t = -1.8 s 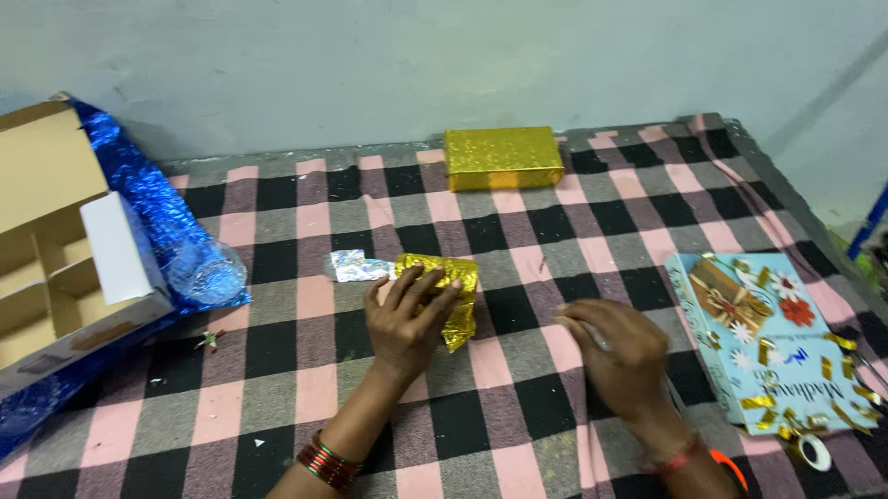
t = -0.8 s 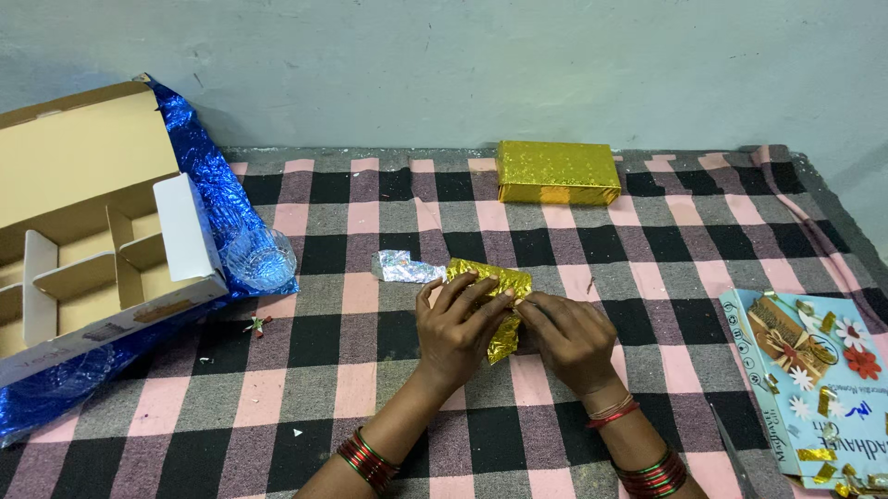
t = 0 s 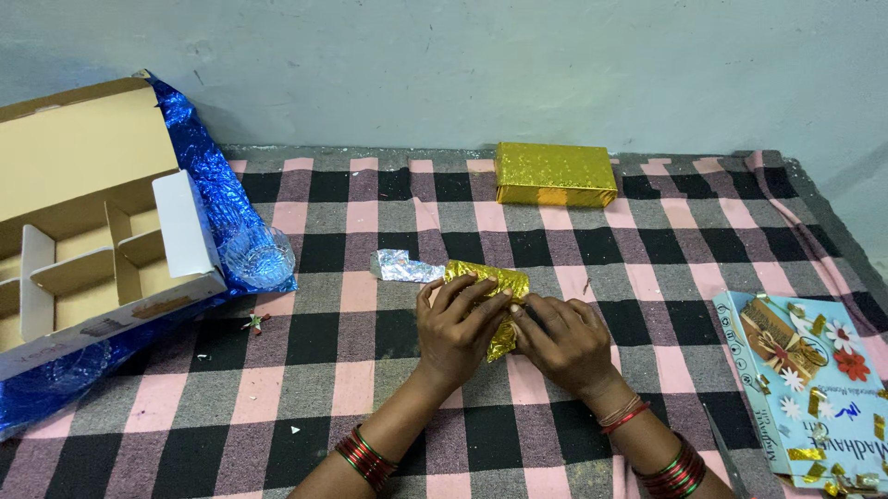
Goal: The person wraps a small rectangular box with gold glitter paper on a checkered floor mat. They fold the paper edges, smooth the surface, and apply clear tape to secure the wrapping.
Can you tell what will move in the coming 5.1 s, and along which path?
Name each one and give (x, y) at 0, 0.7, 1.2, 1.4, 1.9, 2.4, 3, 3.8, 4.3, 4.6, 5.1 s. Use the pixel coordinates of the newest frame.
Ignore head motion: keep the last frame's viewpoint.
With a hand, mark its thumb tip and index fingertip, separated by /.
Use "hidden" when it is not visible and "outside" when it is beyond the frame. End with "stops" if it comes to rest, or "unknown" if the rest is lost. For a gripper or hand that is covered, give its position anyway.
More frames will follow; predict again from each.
left hand: (505, 314)/(506, 293) (508, 318)/(506, 298) (506, 316)/(502, 295) (507, 318)/(500, 297) (507, 319)/(501, 295) (508, 318)/(493, 294) (504, 322)/(487, 293) (475, 317)/(460, 248) (489, 322)/(486, 291) (490, 327)/(488, 300) (489, 321)/(483, 305)
right hand: (519, 328)/(519, 307) (529, 325)/(527, 308) (513, 317)/(524, 295) (522, 315)/(528, 297) (518, 314)/(517, 298) (536, 311)/(538, 296) (496, 314)/(495, 296) (498, 318)/(497, 307) (519, 315)/(516, 305) stops

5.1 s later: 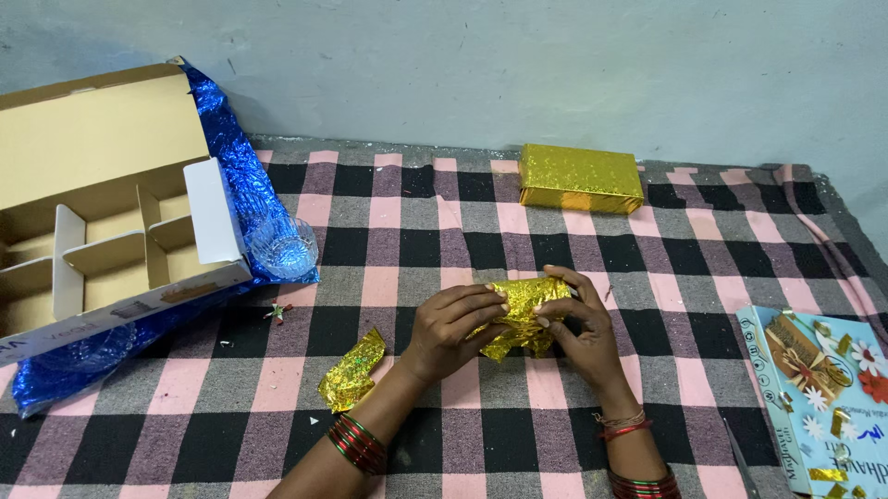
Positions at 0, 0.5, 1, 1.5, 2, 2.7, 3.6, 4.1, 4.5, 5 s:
left hand: (506, 326)/(501, 310) (507, 328)/(502, 303) (507, 330)/(506, 291) (505, 331)/(505, 290) (507, 331)/(507, 310) (506, 328)/(506, 314) (503, 330)/(520, 311) stops
right hand: (535, 324)/(535, 314) (518, 327)/(527, 296) (515, 322)/(528, 288) (519, 313)/(529, 290) (518, 317)/(521, 307) (534, 328)/(542, 309) (576, 321)/(549, 308) (550, 327)/(546, 309) (546, 324)/(545, 304) (544, 334)/(545, 305)

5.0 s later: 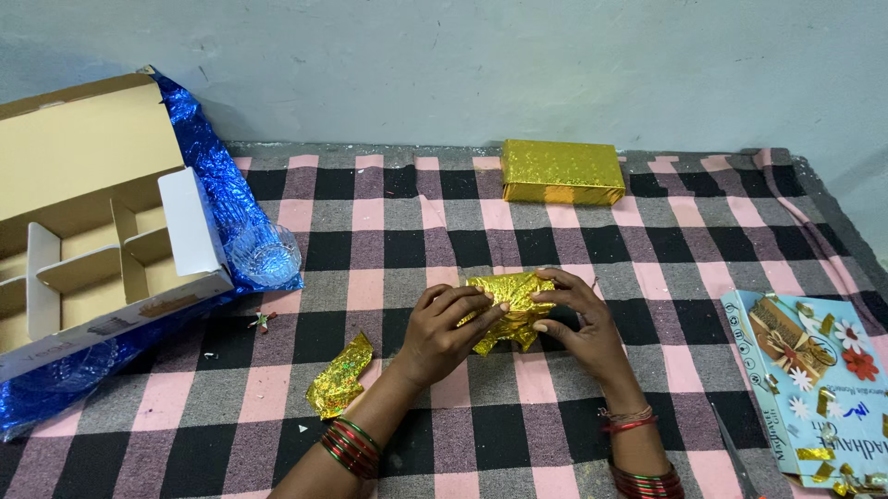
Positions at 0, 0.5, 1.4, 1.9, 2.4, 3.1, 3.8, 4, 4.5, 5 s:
small strip of gold tape: hidden hidden hidden hidden hidden (831, 464) (812, 471) (818, 472) (667, 409) (519, 318)
left hand: (492, 326)/(506, 306) (492, 326)/(506, 307) (486, 322)/(500, 304) (485, 321)/(502, 310) (480, 312)/(491, 301) (481, 311)/(491, 300) (479, 310)/(488, 298) (480, 309)/(491, 298) (487, 320)/(502, 306) (491, 323)/(493, 312)
right hand: (533, 329)/(533, 300) (538, 318)/(532, 299) (552, 318)/(542, 285) (690, 316)/(682, 301) (880, 449)/(871, 426) (850, 467)/(845, 453) (817, 481)/(831, 482) (816, 479)/(830, 480) (673, 415)/(676, 398) (519, 324)/(528, 313)

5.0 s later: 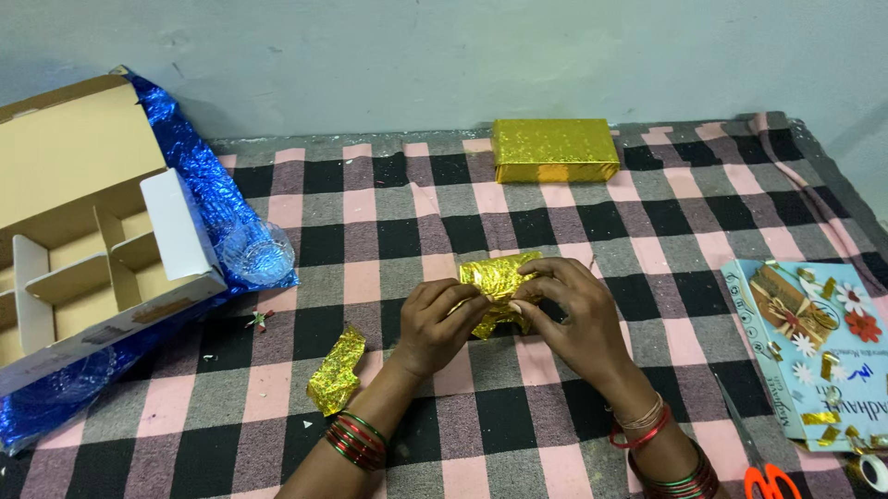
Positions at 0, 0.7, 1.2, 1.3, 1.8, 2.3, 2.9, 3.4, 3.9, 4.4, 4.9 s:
small orange box partly wrapped in gold paper: (501, 291) (511, 293) (510, 291) (509, 291) (509, 293) (512, 294) (515, 293) (520, 295) (519, 294) (516, 289) (511, 289)
left hand: (485, 308)/(486, 297) (497, 307)/(496, 299) (498, 307)/(493, 298) (496, 307)/(493, 299) (497, 305)/(493, 299) (498, 309)/(495, 301) (494, 314)/(507, 301) (495, 317)/(507, 304) (492, 316)/(504, 303) (499, 305)/(480, 293) (494, 302)/(477, 264)
right hand: (514, 307)/(522, 295) (520, 304)/(521, 288) (511, 304)/(515, 292) (509, 304)/(514, 292) (510, 299)/(515, 289) (510, 291)/(511, 270) (517, 294)/(520, 264) (517, 290)/(513, 259) (514, 292)/(519, 267) (554, 252)/(559, 244) (566, 276)/(568, 252)

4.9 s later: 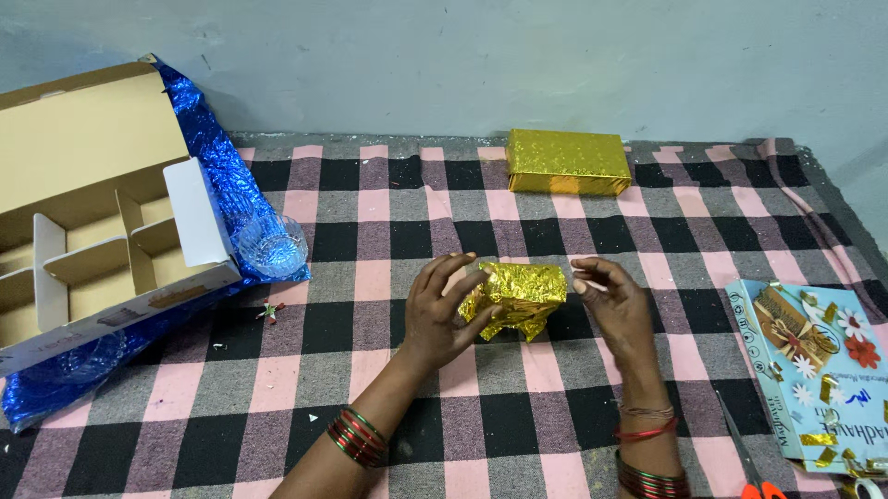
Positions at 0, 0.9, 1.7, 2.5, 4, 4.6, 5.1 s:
small orange box partly wrapped in gold paper: (518, 297) (518, 297) (508, 312) (558, 276) (474, 319) (374, 392) (374, 392)
left hand: (500, 310)/(485, 271) (494, 312)/(468, 254) (500, 315)/(456, 239) (523, 347)/(475, 262) (490, 339)/(464, 226) (158, 339)/(176, 291) (166, 399)/(160, 364)
right hand: (572, 286)/(575, 263) (536, 319)/(542, 275) (536, 314)/(546, 261) (586, 297)/(584, 259) (583, 304)/(583, 253) unknown

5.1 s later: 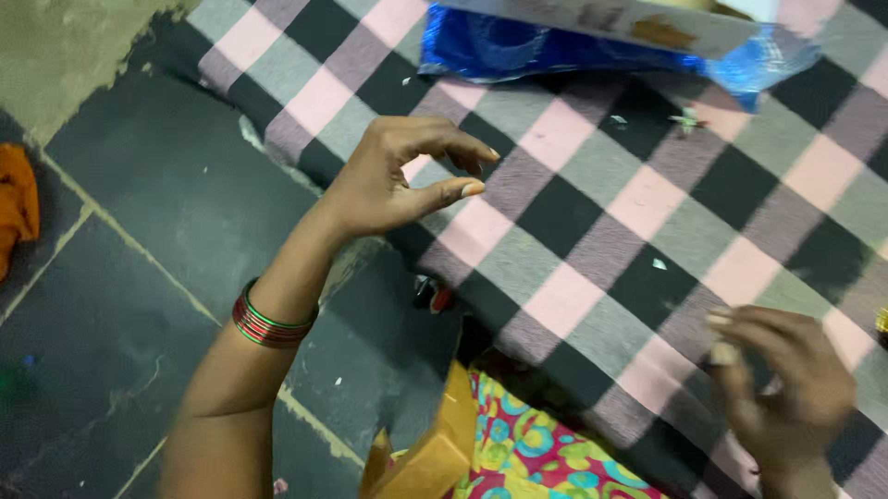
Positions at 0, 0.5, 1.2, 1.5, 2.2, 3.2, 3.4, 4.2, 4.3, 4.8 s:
left hand: (479, 191)/(485, 158) (561, 134)/(567, 110) (569, 168)/(585, 139) (454, 197)/(467, 166) (329, 238)/(330, 229) (548, 223)/(494, 145) (502, 208)/(449, 132) (543, 289)/(538, 226) (540, 283)/(536, 209) (434, 290)/(413, 213)
right hand: (712, 343)/(731, 323) (673, 351)/(715, 277) (715, 366)/(758, 292) (642, 342)/(667, 267) (648, 350)/(675, 288) (593, 346)/(617, 288) (578, 331)/(604, 272) (790, 239)/(810, 223) (837, 229)/(864, 215) outside

